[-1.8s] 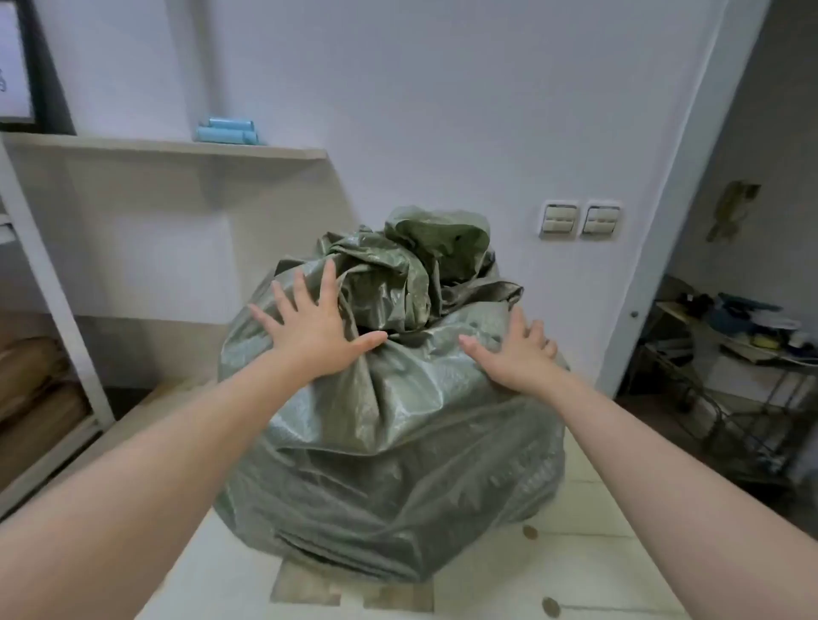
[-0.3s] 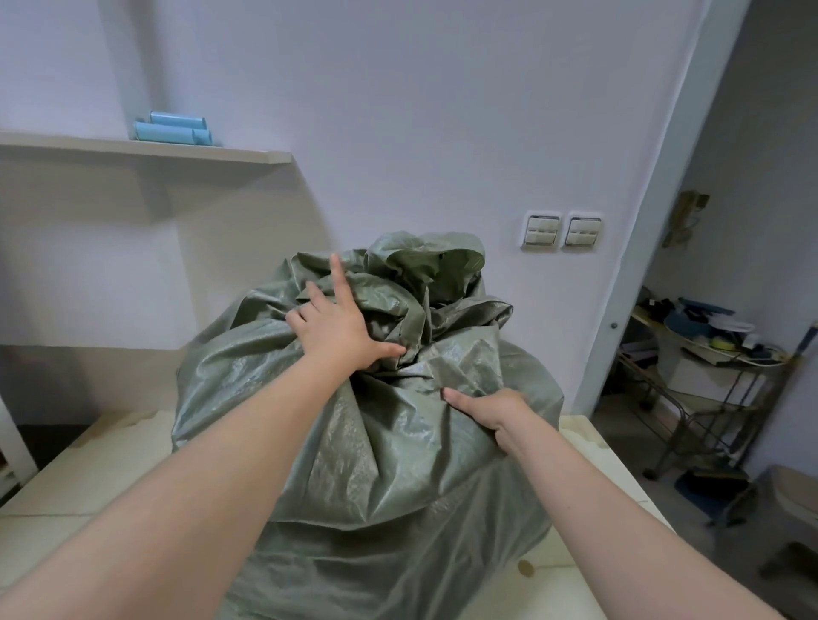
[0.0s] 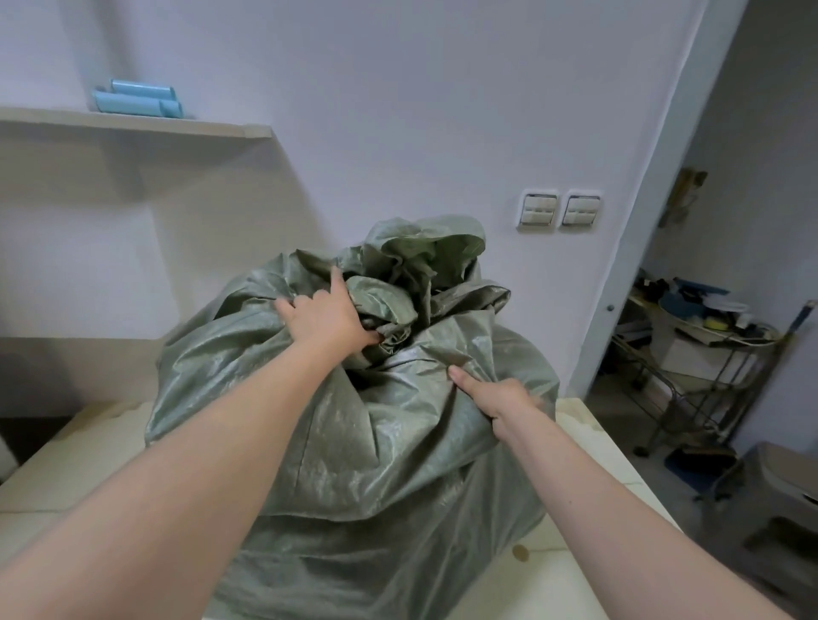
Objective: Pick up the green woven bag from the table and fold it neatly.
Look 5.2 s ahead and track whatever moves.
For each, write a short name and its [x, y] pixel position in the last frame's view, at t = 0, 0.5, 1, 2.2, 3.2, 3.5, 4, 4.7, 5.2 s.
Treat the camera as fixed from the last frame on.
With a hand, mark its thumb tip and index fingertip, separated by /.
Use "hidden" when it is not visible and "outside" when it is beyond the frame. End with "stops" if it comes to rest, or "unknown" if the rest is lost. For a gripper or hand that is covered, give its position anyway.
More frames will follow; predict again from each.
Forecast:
green woven bag: [364, 428] [376, 421] [365, 431] [400, 431] [437, 414] [413, 445] [411, 459] [358, 477] [336, 495]
left hand: [383, 331]/[334, 265] [395, 328]/[376, 219] [345, 338]/[333, 291] [358, 287]/[336, 282] [354, 245]/[349, 278] [398, 305]/[326, 325] [285, 353]/[265, 352] [214, 393]/[191, 383] [312, 349]/[235, 357]
right hand: [440, 357]/[478, 392] [453, 375]/[477, 398] [477, 381]/[494, 401] [553, 269]/[554, 280] [458, 214]/[461, 228] [406, 262]/[411, 274] [367, 297]/[371, 285] [324, 359]/[348, 292] [321, 365]/[331, 313]

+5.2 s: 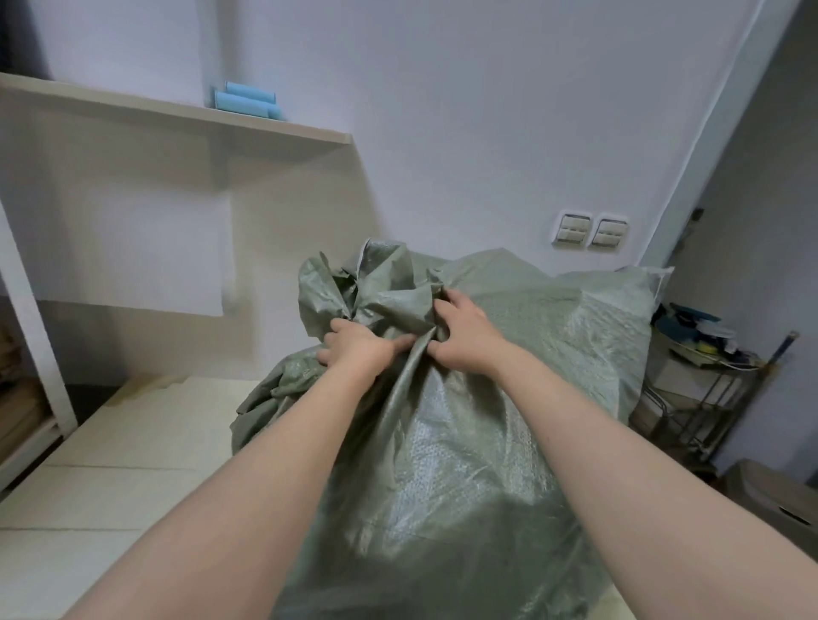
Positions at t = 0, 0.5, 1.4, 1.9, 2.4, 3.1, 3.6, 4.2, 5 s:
green woven bag: [447, 441] [449, 438] [455, 422] [448, 424] [433, 428] [501, 364] [561, 405] [515, 414] [556, 434]
left hand: [418, 325]/[340, 330] [330, 353]/[316, 351] [306, 382]/[283, 377] [297, 386]/[274, 380] [276, 398]/[252, 394] [383, 365]/[370, 361] [423, 385]/[449, 419] [429, 271]/[385, 294] unknown
right hand: [424, 340]/[426, 298] [424, 342]/[442, 293] [497, 301]/[548, 286] [507, 309]/[579, 319] [534, 312]/[534, 316] [591, 175]/[577, 183] [550, 245]/[543, 254] [464, 280]/[456, 287] [497, 391]/[542, 341]

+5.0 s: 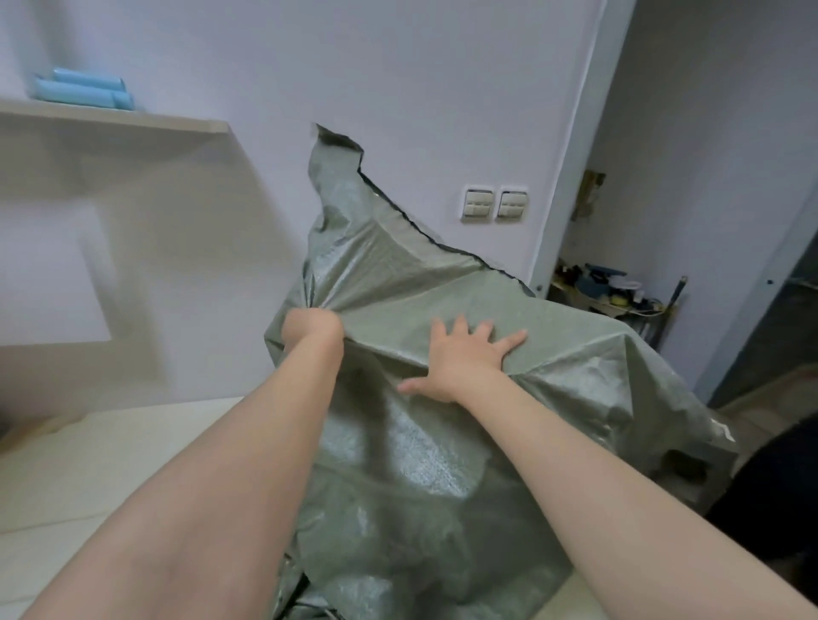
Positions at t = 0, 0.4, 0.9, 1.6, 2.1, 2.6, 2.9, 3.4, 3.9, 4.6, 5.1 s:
green woven bag: [460, 409] [364, 418] [341, 427] [338, 413] [352, 402] [346, 396] [349, 394] [352, 341] [342, 360] [349, 377] [333, 387]
right hand: [399, 377]/[441, 319] [323, 373]/[303, 337] [281, 396]/[284, 351] [410, 297]/[467, 311] [414, 290]/[445, 265] [449, 292]/[477, 290] [478, 292]/[480, 295] [432, 170]/[425, 177] [401, 181]/[390, 191] [347, 277]/[398, 233] [383, 270]/[387, 267]

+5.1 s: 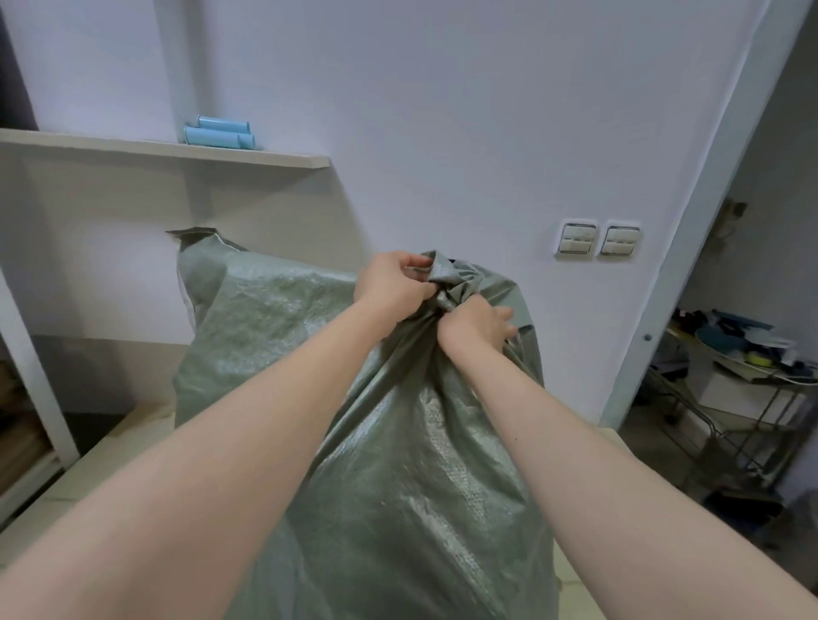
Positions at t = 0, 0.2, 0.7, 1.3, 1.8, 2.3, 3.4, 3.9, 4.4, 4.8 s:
green woven bag: [390, 435] [386, 438] [391, 428] [367, 362] [410, 379] [401, 396] [427, 346] [419, 378] [400, 407] [407, 404]
left hand: [440, 284]/[431, 260] [414, 289]/[378, 253] [356, 299]/[358, 300] [327, 245]/[331, 244] [435, 233]/[439, 239] [395, 259]/[376, 204] [411, 164]/[408, 168] [430, 225]/[437, 214] [411, 293]/[329, 220] [376, 259]/[368, 266]
right hand: [457, 312]/[463, 308] [464, 312]/[472, 302] [478, 314]/[483, 299] [421, 241]/[418, 232] [430, 251]/[453, 232] [463, 270]/[470, 279] [484, 215]/[477, 219] [419, 251]/[424, 248] [434, 274]/[448, 282] [434, 263]/[448, 264]

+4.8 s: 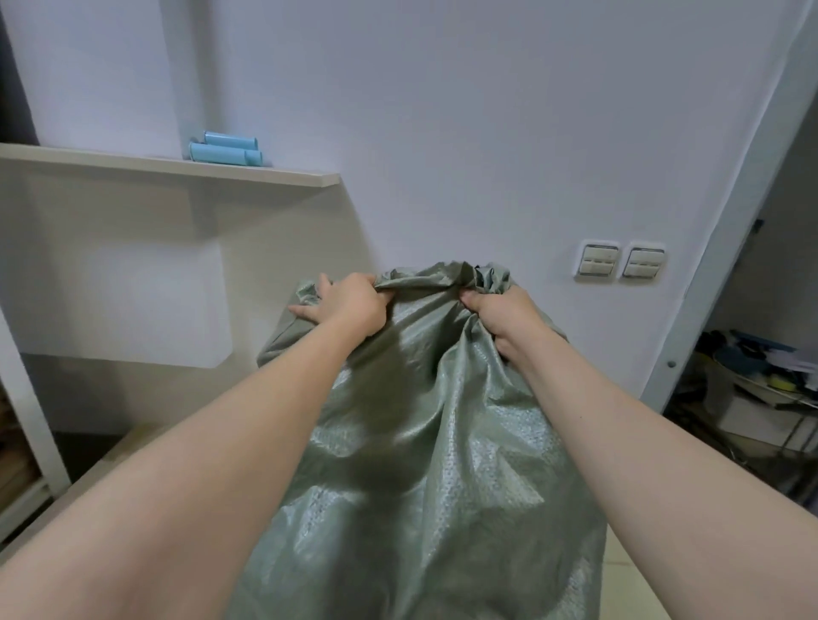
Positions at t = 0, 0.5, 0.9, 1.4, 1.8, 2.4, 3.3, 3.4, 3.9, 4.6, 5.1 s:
green woven bag: [422, 447] [419, 364] [419, 397] [428, 415] [419, 443] [424, 408] [441, 404] [440, 420] [442, 428] [440, 387] [454, 437]
left hand: [390, 286]/[380, 292] [379, 180]/[389, 183] [390, 197]/[393, 213] [402, 208]/[402, 216] [460, 229]/[458, 226] [403, 232]/[374, 204] [423, 163]/[424, 171] [436, 207]/[437, 221] [458, 284]/[407, 243] [409, 201]/[418, 211] [475, 233]/[435, 250]
right hand: [453, 291]/[467, 291] [464, 212]/[467, 207] [473, 227]/[474, 229] [484, 219]/[482, 219] [428, 260]/[441, 263] [447, 241]/[459, 239] [469, 225]/[478, 217] [451, 245]/[459, 237] [458, 256]/[471, 271] [454, 213]/[458, 218] [487, 265]/[493, 273]

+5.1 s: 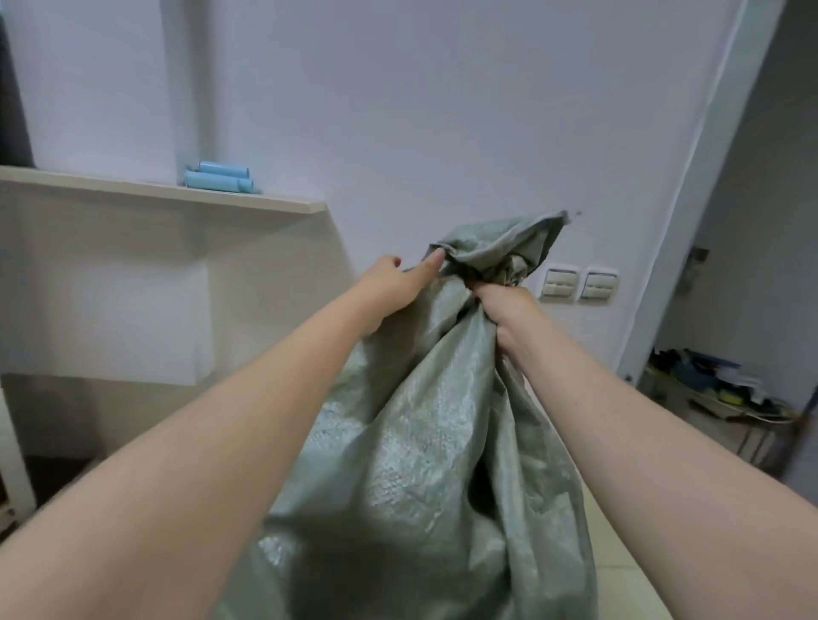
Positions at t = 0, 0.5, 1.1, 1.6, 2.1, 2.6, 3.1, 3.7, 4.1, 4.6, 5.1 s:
green woven bag: [428, 435] [421, 513] [398, 589] outside [389, 547] [373, 514] [384, 521] [386, 472] [383, 473] [392, 423] [406, 407]
left hand: [444, 256]/[411, 271] [445, 340]/[374, 296] [409, 415]/[373, 400] [250, 576]/outside [274, 615]/outside [210, 416]/[222, 440] [392, 459]/[383, 420] [366, 349]/[372, 344] [417, 398]/[370, 345] [394, 360]/[308, 305] [418, 316]/[332, 271]
right hand: [456, 284]/[461, 291] [463, 340]/[475, 363] [487, 434]/[506, 442] [521, 586]/outside [471, 562]/[458, 619] [459, 499]/[498, 549] [410, 400]/[456, 400] [356, 338]/[407, 341] [410, 356]/[408, 361] [411, 272]/[412, 275] [406, 257]/[425, 276]

